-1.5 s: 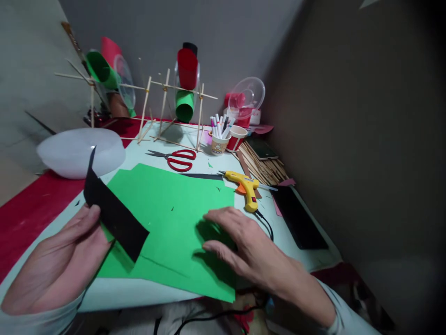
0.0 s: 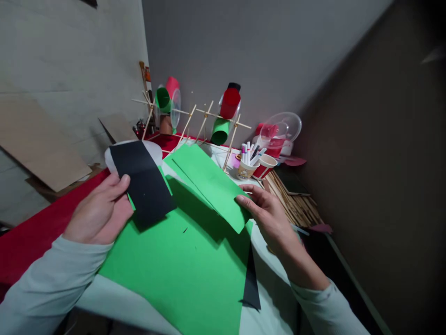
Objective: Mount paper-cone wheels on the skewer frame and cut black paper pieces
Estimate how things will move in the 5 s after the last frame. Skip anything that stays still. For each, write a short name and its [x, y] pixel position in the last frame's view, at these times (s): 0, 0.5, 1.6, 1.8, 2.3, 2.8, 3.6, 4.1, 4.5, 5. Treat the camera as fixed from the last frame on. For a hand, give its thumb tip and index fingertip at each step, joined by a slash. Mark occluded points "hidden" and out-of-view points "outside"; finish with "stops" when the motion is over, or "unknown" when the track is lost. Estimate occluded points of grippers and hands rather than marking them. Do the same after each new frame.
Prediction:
black paper strip: [141, 181] [148, 206] [140, 196] [149, 204] [139, 231] [137, 230] [137, 230] [132, 233] [108, 242] [99, 250]
green paper strip: [209, 181] [216, 194] [204, 244] [224, 200] [152, 195] [144, 194] [143, 195] [140, 196] [117, 206] [110, 215]
green paper strip: [192, 184] hidden [190, 281] [197, 154] [172, 205] [155, 242] hidden hidden hidden hidden
left hand: [136, 177]/[143, 162] [140, 199]/[148, 184] [137, 201]/[140, 188] [143, 201]/[146, 184] [152, 201]/[154, 187] [146, 203]/[146, 185] [147, 203]/[149, 188] [143, 202]/[145, 187] [122, 205]/[116, 189] [111, 217]/[97, 198]
right hand: [236, 195]/[236, 194] [243, 205]/[236, 201] [253, 293]/[249, 299] [233, 239]/[227, 221] [188, 212]/[185, 204] [193, 267]/[179, 247] [206, 271]/[200, 265] [212, 252]/[218, 233] [206, 241]/[219, 215] [196, 227]/[205, 201]

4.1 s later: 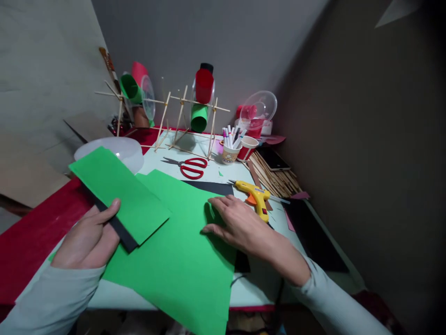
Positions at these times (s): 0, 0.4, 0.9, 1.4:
black paper strip: [120, 231] [95, 244] [87, 253] [87, 254]
green paper strip: [122, 194] [98, 207] [92, 217] [93, 213]
left hand: [126, 199]/[126, 184] [103, 205]/[95, 190] [93, 218]/[74, 203] [82, 211]/[74, 197]
right hand: [202, 233]/[208, 216] [197, 225]/[208, 200] [186, 215]/[192, 189] [183, 205]/[193, 188]

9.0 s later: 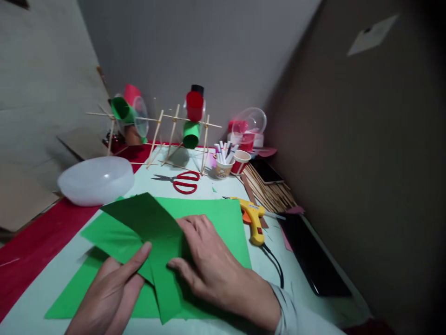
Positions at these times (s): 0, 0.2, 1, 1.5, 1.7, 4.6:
green paper strip: [152, 237] [168, 234] [93, 249] [86, 256] [79, 254] hidden
green paper strip: [118, 242] [130, 233] [27, 248] [25, 251] [18, 251] hidden
large green paper sheet: [188, 251] [188, 251] [188, 251] [180, 257] [178, 256] outside
right hand: [173, 264]/[171, 230] [176, 263]/[171, 222] [201, 214]/[201, 204] [202, 205]/[199, 201] [202, 204]/[199, 202] [199, 198]/[201, 203]

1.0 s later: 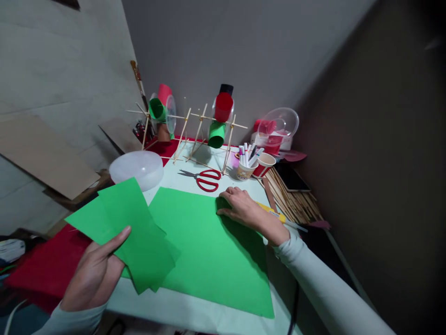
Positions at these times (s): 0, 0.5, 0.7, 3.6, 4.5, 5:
green paper strip: [138, 233] [134, 237] [130, 236] hidden [202, 234] [185, 246]
green paper strip: [94, 223] [93, 226] [90, 226] hidden [182, 237] [170, 260]
large green paper sheet: [206, 251] [210, 252] [208, 252] outside stops
large black paper sheet: hidden hidden hidden [195, 266] [193, 303] [193, 303]
right hand: [220, 213]/[221, 203] [221, 204]/[219, 200] [221, 203]/[218, 201] [221, 199]/[222, 204] [213, 227]/[202, 218] [209, 215]/[211, 213]

